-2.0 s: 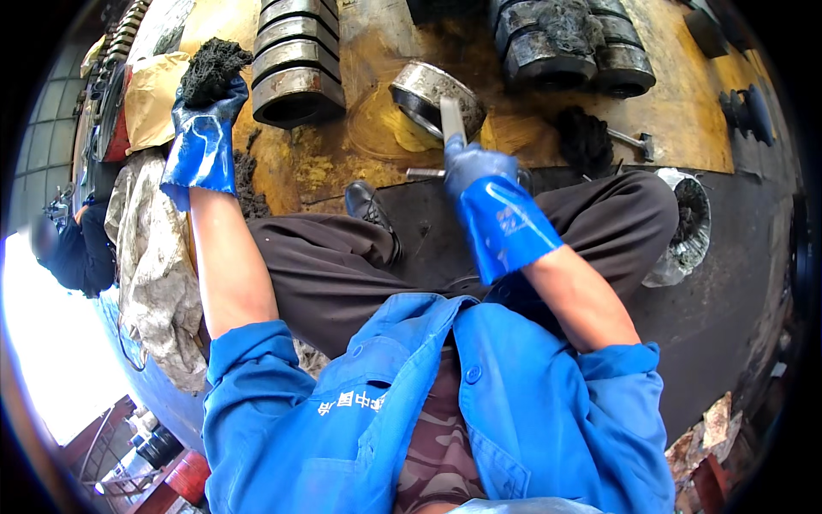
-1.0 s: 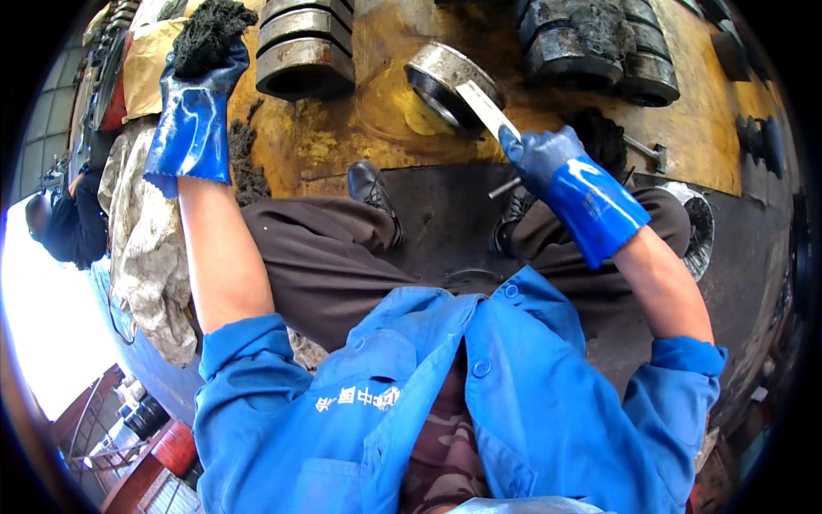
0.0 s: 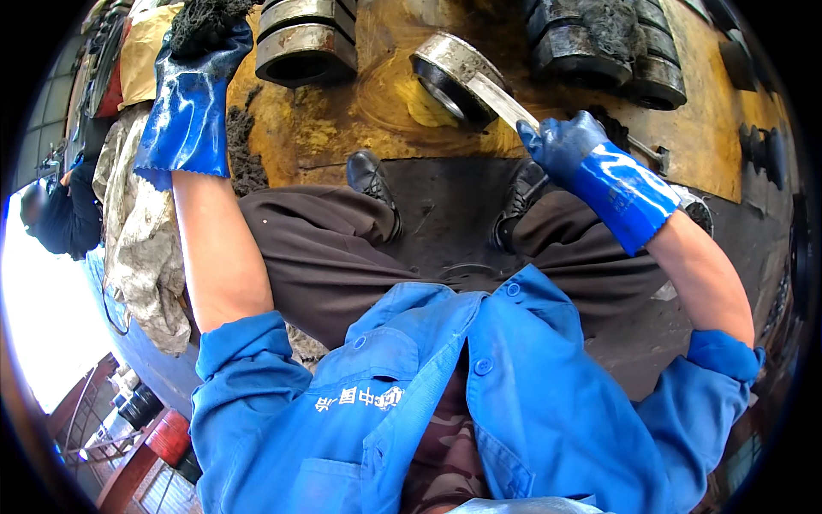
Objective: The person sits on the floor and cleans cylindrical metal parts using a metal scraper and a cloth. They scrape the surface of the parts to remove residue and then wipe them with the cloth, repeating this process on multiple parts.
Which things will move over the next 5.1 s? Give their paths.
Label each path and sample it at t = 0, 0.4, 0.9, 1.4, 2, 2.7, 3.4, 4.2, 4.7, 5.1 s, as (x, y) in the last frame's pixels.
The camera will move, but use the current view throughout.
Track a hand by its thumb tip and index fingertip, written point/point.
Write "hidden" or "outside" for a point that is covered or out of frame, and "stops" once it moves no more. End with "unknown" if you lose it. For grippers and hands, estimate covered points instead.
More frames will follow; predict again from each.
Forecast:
flat metal scraper: (509, 108) (499, 100) (500, 129) (496, 133) (510, 122) (515, 133) (523, 148) (531, 153) (529, 155) (535, 147)
black greasy rag wad: (209, 21) (210, 21) (210, 16) (228, 11) (219, 13) (228, 12) (218, 11) (213, 8) stops
left hand: (177, 42)/(193, 19) (180, 35)/(196, 12) (183, 28)/(201, 5) (198, 10)/outside (192, 13)/outside (195, 14)/outside (193, 6)/outside (185, 7)/outside stops
right hand: (548, 149)/(529, 124) (527, 135)/(526, 120) (529, 173)/(516, 146) (506, 177)/(502, 154) (509, 157)/(509, 145) (503, 170)/(508, 148) (516, 153)/(498, 155) (532, 159)/(517, 154) (536, 162)/(522, 155) (533, 158)/(515, 152)

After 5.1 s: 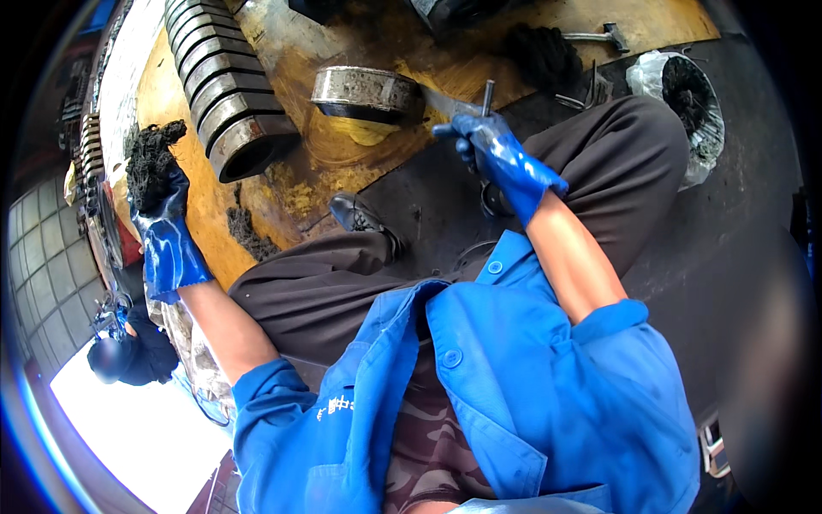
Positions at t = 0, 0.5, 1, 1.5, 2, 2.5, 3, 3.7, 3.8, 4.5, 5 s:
flat metal scraper: (456, 108) (460, 109) (423, 109) (397, 113) (395, 118) (397, 125) (386, 117) (399, 133) (410, 117) (444, 114) (444, 120)
black greasy rag wad: (152, 162) (153, 157) (155, 159) (157, 173) (157, 171) (160, 176) (160, 176) (158, 180) (159, 174) (158, 165) (156, 167)
right hand: (457, 120)/(444, 124) (465, 118)/(448, 128) (443, 146)/(436, 121) (415, 152)/(410, 134) (413, 144)/(416, 137) (416, 147)/(417, 139) (402, 144)/(405, 134) (424, 160)/(422, 148) (425, 154)/(428, 140) (447, 139)/(441, 114) (448, 136)/(443, 121)

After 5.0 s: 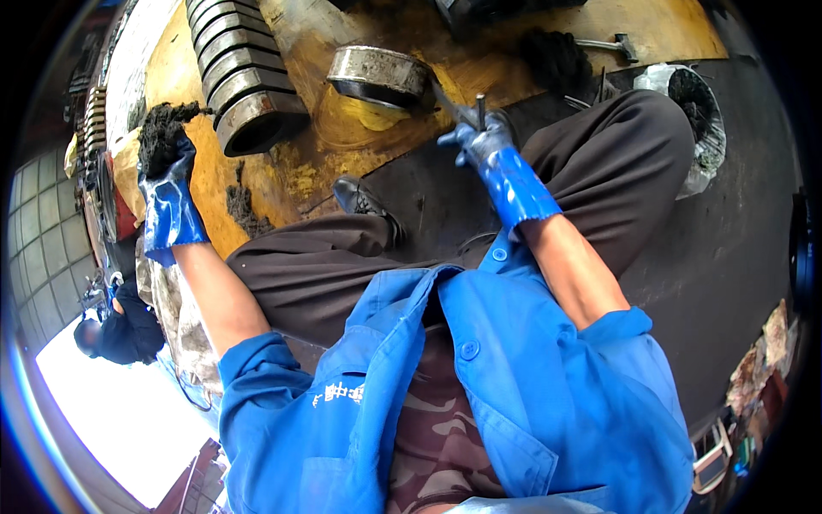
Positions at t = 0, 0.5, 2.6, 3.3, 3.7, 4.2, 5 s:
flat metal scraper: (455, 111) (458, 103) (472, 88) (470, 88) (468, 95) (468, 105) (408, 89)
left hand: (141, 145)/(149, 121) (154, 146)/(161, 129) (165, 170)/(158, 153) (132, 140)/(146, 123) (136, 147)/(145, 124) (142, 140)/(153, 113) (165, 172)/(173, 144)
right hand: (457, 126)/(453, 112) (458, 113)/(445, 126) (494, 94)/(499, 95) (478, 98)/(476, 98) (469, 108)/(467, 113) (474, 114)/(471, 116) (470, 112)/(432, 91)

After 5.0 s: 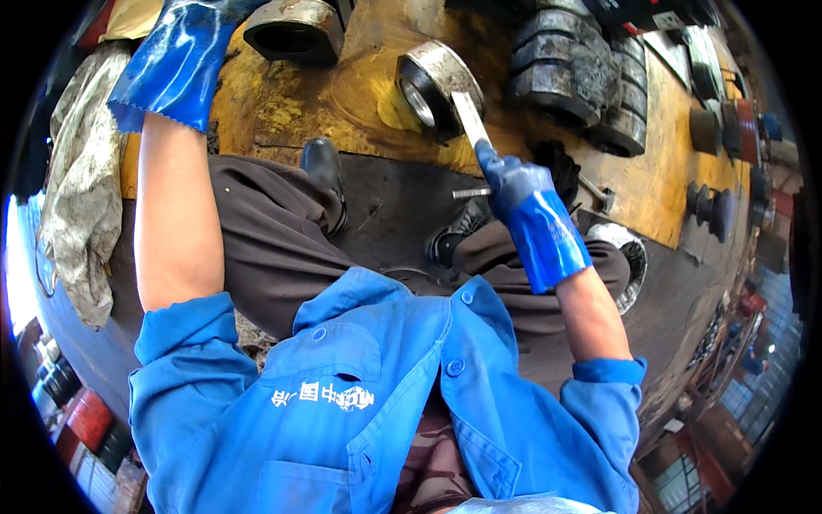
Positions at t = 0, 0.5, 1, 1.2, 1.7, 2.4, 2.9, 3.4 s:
flat metal scraper: (474, 128) (479, 110) (637, 96) (626, 171) (567, 218) (554, 230) stops
black greasy rag wad: hidden hidden hidden outside (416, 47) (462, 124) (438, 132) (453, 122)
left hand: outside (220, 18)/outside outside outside (439, 52)/(440, 40) (478, 152)/(493, 147) (448, 155)/(444, 150) (460, 155)/(464, 149)
right hand: (505, 187)/(488, 147) (528, 158)/(501, 127) (648, 125)/(643, 112) (641, 195)/(630, 192) (565, 248)/(554, 243) (552, 254)/(540, 250) (554, 256)/(544, 252) (555, 267)/(546, 262)

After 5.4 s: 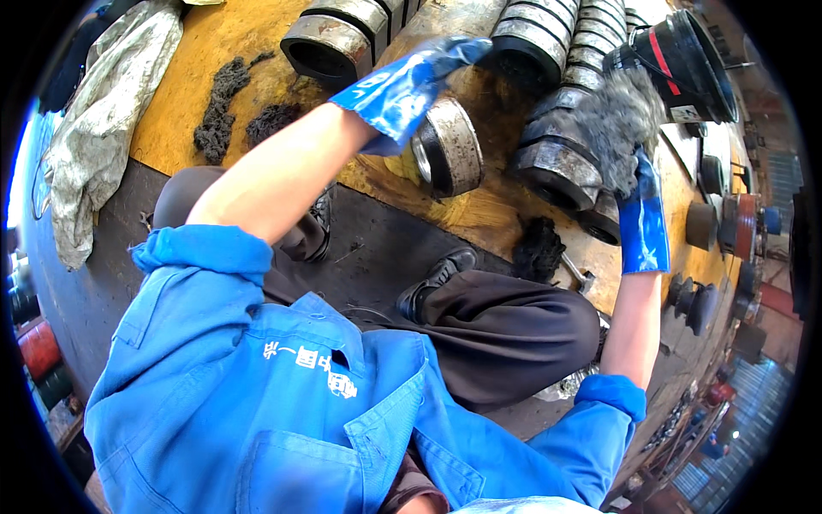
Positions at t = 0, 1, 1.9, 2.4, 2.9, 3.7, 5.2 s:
grey fibrous rag wad: (619, 122) (476, 140) (426, 101) (474, 123) (440, 182) (473, 186) (411, 144)
left hand: (482, 47)/(470, 41) (467, 176)/(468, 137) (414, 101)/(420, 105) (458, 144)/(464, 121) (442, 184)/(456, 180) (451, 190)/(470, 185) (406, 148)/(413, 143)
right hand: (628, 148)/(627, 130) (555, 155)/(576, 145) (557, 158)/(574, 144) (558, 149)/(574, 140) (559, 152)/(575, 145) (553, 153)/(573, 144) (485, 138)/(485, 135)

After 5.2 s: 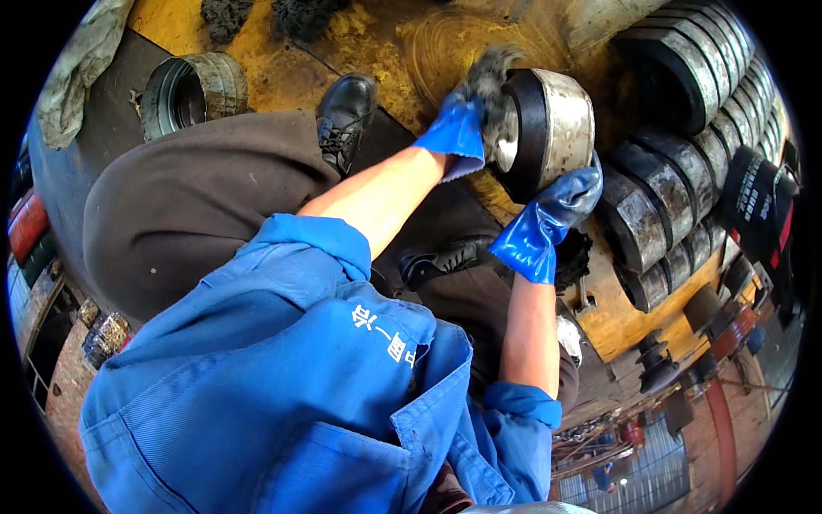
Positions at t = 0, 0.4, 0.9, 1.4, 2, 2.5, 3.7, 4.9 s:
grey fibrous rag wad: (493, 96) (490, 121) (492, 97) (469, 159) (501, 197) (573, 224) (598, 189) (507, 179)
cylindrical metal ring part: (545, 134) (542, 136) (545, 136) (544, 134) (542, 122) hidden (584, 204) (541, 146)
left hand: (486, 99)/(497, 96) (491, 113)/(493, 105) (505, 100)/(503, 78) (461, 135)/(462, 142) (525, 199)/(540, 185) (620, 199)/(576, 245) (581, 231)/(584, 202) (579, 92)/(582, 72)
right hand: (594, 172)/(591, 153) (595, 171)/(590, 153) (583, 175)/(581, 157) (581, 159)/(586, 146) (571, 143)/(572, 129) (624, 190)/(584, 221) (622, 210)/(610, 194) (530, 178)/(516, 177)

